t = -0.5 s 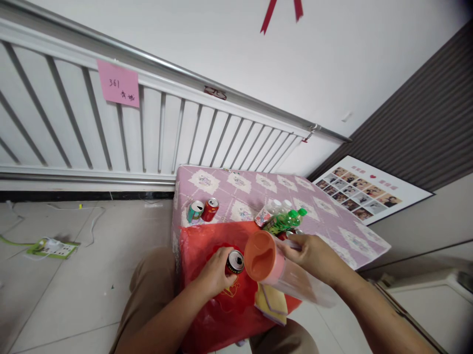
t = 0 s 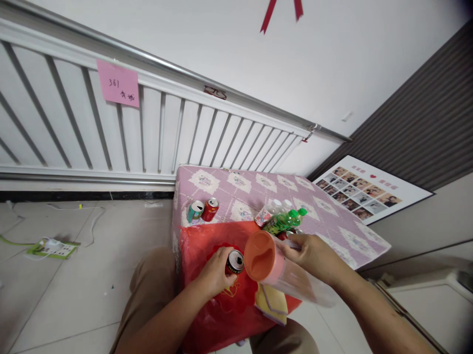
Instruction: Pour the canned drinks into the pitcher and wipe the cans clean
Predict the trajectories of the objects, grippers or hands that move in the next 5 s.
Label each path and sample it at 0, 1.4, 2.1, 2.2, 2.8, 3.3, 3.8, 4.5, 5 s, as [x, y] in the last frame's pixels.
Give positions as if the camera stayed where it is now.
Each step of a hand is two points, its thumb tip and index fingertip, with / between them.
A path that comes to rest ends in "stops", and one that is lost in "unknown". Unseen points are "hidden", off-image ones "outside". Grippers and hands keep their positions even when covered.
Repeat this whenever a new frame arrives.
clear pitcher with orange lid: [285, 271] [284, 272] [283, 271] [283, 271] [287, 273] [292, 255] [271, 226] [257, 217] [256, 218]
right hand: [278, 245]/[297, 256] [276, 243]/[295, 257] [277, 245]/[294, 257] [278, 246]/[294, 258] [293, 249]/[303, 263] [323, 236]/[325, 252] [302, 224]/[297, 235] [279, 220]/[270, 225] [275, 262]/[274, 253]

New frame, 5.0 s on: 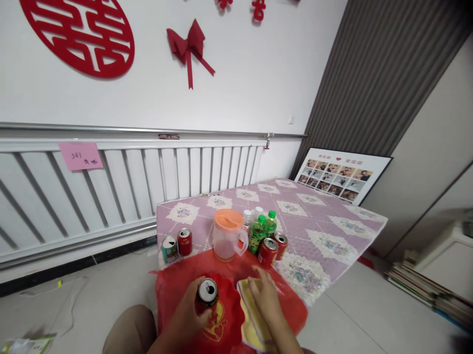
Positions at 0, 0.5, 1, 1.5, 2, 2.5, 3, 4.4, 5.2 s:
yellow cloth: [253, 315] [259, 318] [258, 317] [260, 315] [244, 307] [234, 312] [231, 312] [236, 316] [237, 321]
right hand: [251, 276]/[251, 267] [250, 302]/[247, 286] [250, 312]/[248, 287] [264, 312]/[255, 286] [241, 288]/[239, 269] [227, 297]/[225, 274] [224, 300]/[220, 275] [228, 301]/[222, 277] [227, 304]/[220, 280]

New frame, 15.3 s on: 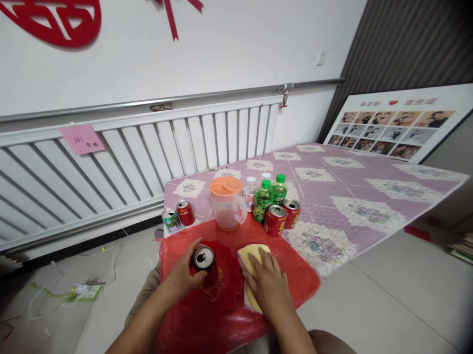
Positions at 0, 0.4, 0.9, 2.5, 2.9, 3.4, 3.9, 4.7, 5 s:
red can with dark rim: [204, 264] [204, 263] [210, 262] [296, 240] [303, 231] [299, 232] [298, 232] [309, 230] [306, 227]
left hand: [202, 273]/[202, 240] [205, 274]/[200, 239] [212, 267]/[204, 229] [310, 244]/[317, 216] [322, 237]/[327, 213] [314, 236]/[321, 217] [310, 233]/[320, 222] [322, 256]/[335, 237] [272, 306]/[294, 282]
right hand: [248, 271]/[249, 256] [250, 264]/[251, 250] [226, 284]/[230, 249] unknown

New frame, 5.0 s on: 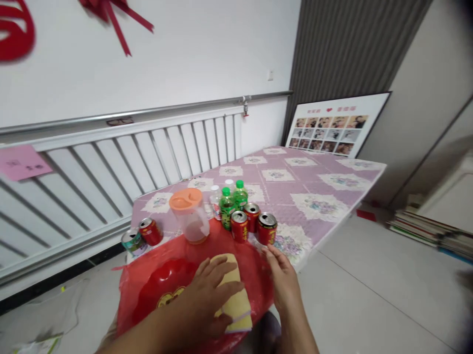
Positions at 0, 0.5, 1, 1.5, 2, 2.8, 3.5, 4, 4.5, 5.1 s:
yellow cloth: [233, 292] [233, 292] [233, 292] [233, 292] [233, 292] [233, 292] [233, 292] [233, 292] [233, 292] [223, 289]
red can with silver top: [150, 231] [150, 231] [150, 231] [150, 228] [153, 229] [165, 277] stops
left hand: [225, 319]/[245, 287] [123, 324]/[136, 294] [120, 277]/[126, 251] [146, 231]/[146, 210] [154, 226]/[156, 217] [156, 290]/[164, 254] [156, 291]/[164, 257] [156, 297]/[159, 259] [156, 292]/[160, 256] [159, 289]/[160, 259]
right hand: [266, 248]/[266, 245] [249, 262]/[254, 253] [214, 264]/[216, 261] [219, 264]/[223, 261] [219, 264]/[223, 262] [219, 266]/[220, 263] [218, 266]/[220, 263] [218, 266]/[221, 262] [218, 266]/[220, 264] [211, 255]/[214, 258]

